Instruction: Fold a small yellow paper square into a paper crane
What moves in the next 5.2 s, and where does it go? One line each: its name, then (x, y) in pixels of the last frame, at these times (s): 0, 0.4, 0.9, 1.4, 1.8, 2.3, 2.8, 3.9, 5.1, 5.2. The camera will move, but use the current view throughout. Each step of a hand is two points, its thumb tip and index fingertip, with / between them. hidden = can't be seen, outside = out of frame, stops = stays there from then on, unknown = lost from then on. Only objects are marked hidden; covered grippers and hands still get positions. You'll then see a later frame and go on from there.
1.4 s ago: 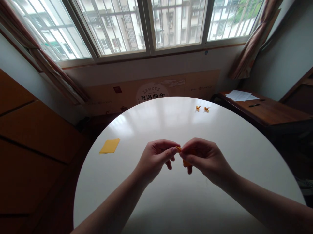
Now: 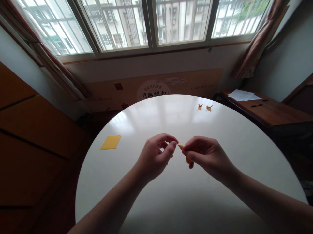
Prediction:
partly folded yellow paper: (185, 153) (185, 153) (185, 152) (184, 153) (183, 154) (183, 152) (183, 153) (182, 149) (187, 161) (188, 161)
left hand: (176, 144)/(178, 147) (180, 146)/(179, 150) (180, 144)/(181, 150) (181, 145)/(180, 152) (177, 145)/(180, 152) (171, 140)/(174, 147) (177, 145)/(180, 150) (180, 147)/(177, 145) (183, 160)/(187, 164) (183, 160)/(187, 163)
right hand: (183, 154)/(184, 153) (183, 153)/(184, 152) (183, 152)/(182, 148) (182, 152)/(181, 149) (180, 153)/(179, 149) (181, 151)/(180, 147) (181, 153)/(179, 149) (181, 142)/(181, 149) (190, 157)/(186, 159) (190, 157)/(186, 160)

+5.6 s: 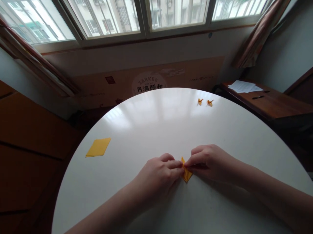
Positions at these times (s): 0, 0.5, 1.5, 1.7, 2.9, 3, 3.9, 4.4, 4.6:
left hand: (181, 175)/(188, 177) (177, 190)/(189, 177) (177, 190)/(190, 186) (177, 188)/(190, 185) (184, 194)/(194, 187) (183, 194)/(194, 187) (184, 190)/(195, 187) stops
right hand: (189, 168)/(186, 172) (189, 168)/(188, 172) (193, 173)/(184, 173) (195, 176)/(189, 178) (194, 174)/(198, 181) stops

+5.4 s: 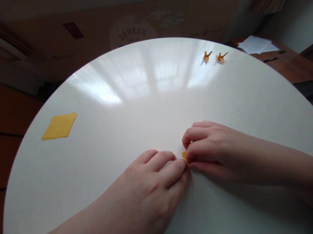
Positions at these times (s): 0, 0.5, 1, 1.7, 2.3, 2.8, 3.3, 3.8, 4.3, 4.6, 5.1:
partly folded yellow paper: (185, 158) (192, 162) (193, 162) (191, 159) (190, 157) (191, 156) (189, 160) (192, 167) (172, 138) (163, 139) (163, 152)
left hand: (180, 187)/(188, 177) (182, 193)/(194, 174) (178, 193)/(199, 171) (176, 193)/(196, 170) (179, 195)/(196, 169) (183, 201)/(196, 169) (184, 193)/(194, 170) (171, 163)/(176, 155) (169, 137)/(170, 138) (158, 138)/(161, 142) (160, 154)/(161, 155)
right hand: (192, 161)/(197, 169) (197, 158)/(196, 155) (195, 154)/(198, 157) (195, 157)/(195, 158) (194, 147)/(174, 130) (193, 139)/(177, 115) (194, 163)/(182, 151) (195, 167)/(196, 164) (176, 148)/(180, 131) (166, 142)/(167, 139) (170, 157)/(164, 164)

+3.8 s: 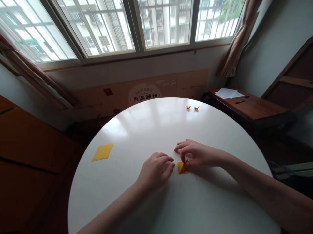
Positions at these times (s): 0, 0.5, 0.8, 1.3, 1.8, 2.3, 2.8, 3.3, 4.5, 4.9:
partly folded yellow paper: (182, 167) (169, 147) (166, 149) (167, 156) (166, 157) (171, 150) (167, 148) (166, 153) (169, 148) (170, 151)
left hand: (171, 164)/(174, 162) (168, 146)/(169, 149) (164, 148)/(166, 152) (166, 157)/(166, 158) (164, 157)/(163, 160) (163, 153)/(164, 153) (167, 155)/(168, 154) (166, 160)/(167, 160) (169, 151)/(167, 157) (169, 153)/(168, 160)
right hand: (184, 167)/(184, 165) (170, 148)/(173, 144) (167, 148)/(168, 150) (170, 157)/(167, 160) (171, 156)/(167, 159) (172, 149)/(172, 152) (169, 154)/(169, 155) (170, 158)/(166, 160) (169, 152)/(168, 152) (169, 147)/(170, 151)

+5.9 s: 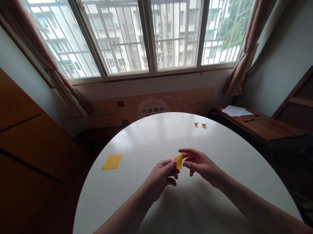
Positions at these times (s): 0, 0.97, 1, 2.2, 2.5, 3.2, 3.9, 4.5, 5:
partly folded yellow paper: (179, 161) (179, 169) (179, 169) (180, 162) (181, 163) (180, 167) (182, 161) (182, 166) (184, 169)
left hand: (179, 161)/(179, 168) (180, 165)/(181, 167) (180, 165)/(180, 167) (170, 155)/(169, 157) (167, 152)/(177, 161) (176, 164)/(175, 161) (171, 162)/(174, 162) (171, 164)/(177, 164) (181, 178)/(188, 174)
right hand: (183, 162)/(178, 153) (178, 170)/(179, 170) (178, 170)/(179, 170) (182, 164)/(182, 164) (185, 162)/(184, 168) (184, 167)/(183, 174) (183, 158)/(183, 160) (184, 159)/(184, 163) (183, 162)/(183, 163)

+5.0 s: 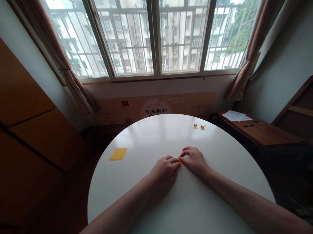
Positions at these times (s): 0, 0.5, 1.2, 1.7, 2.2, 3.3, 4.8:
partly folded yellow paper: (180, 162) (180, 169) (181, 172) stops
left hand: (178, 170)/(184, 167) (173, 175)/(178, 178) (174, 178)/(183, 179) (172, 182)/(183, 184) (175, 190)/(183, 187) (176, 188)/(181, 187) (176, 187)/(184, 184)
right hand: (180, 157)/(180, 158) (185, 166)/(180, 167) (183, 175)/(182, 175) (184, 177)/(184, 179) (185, 174)/(185, 178) stops

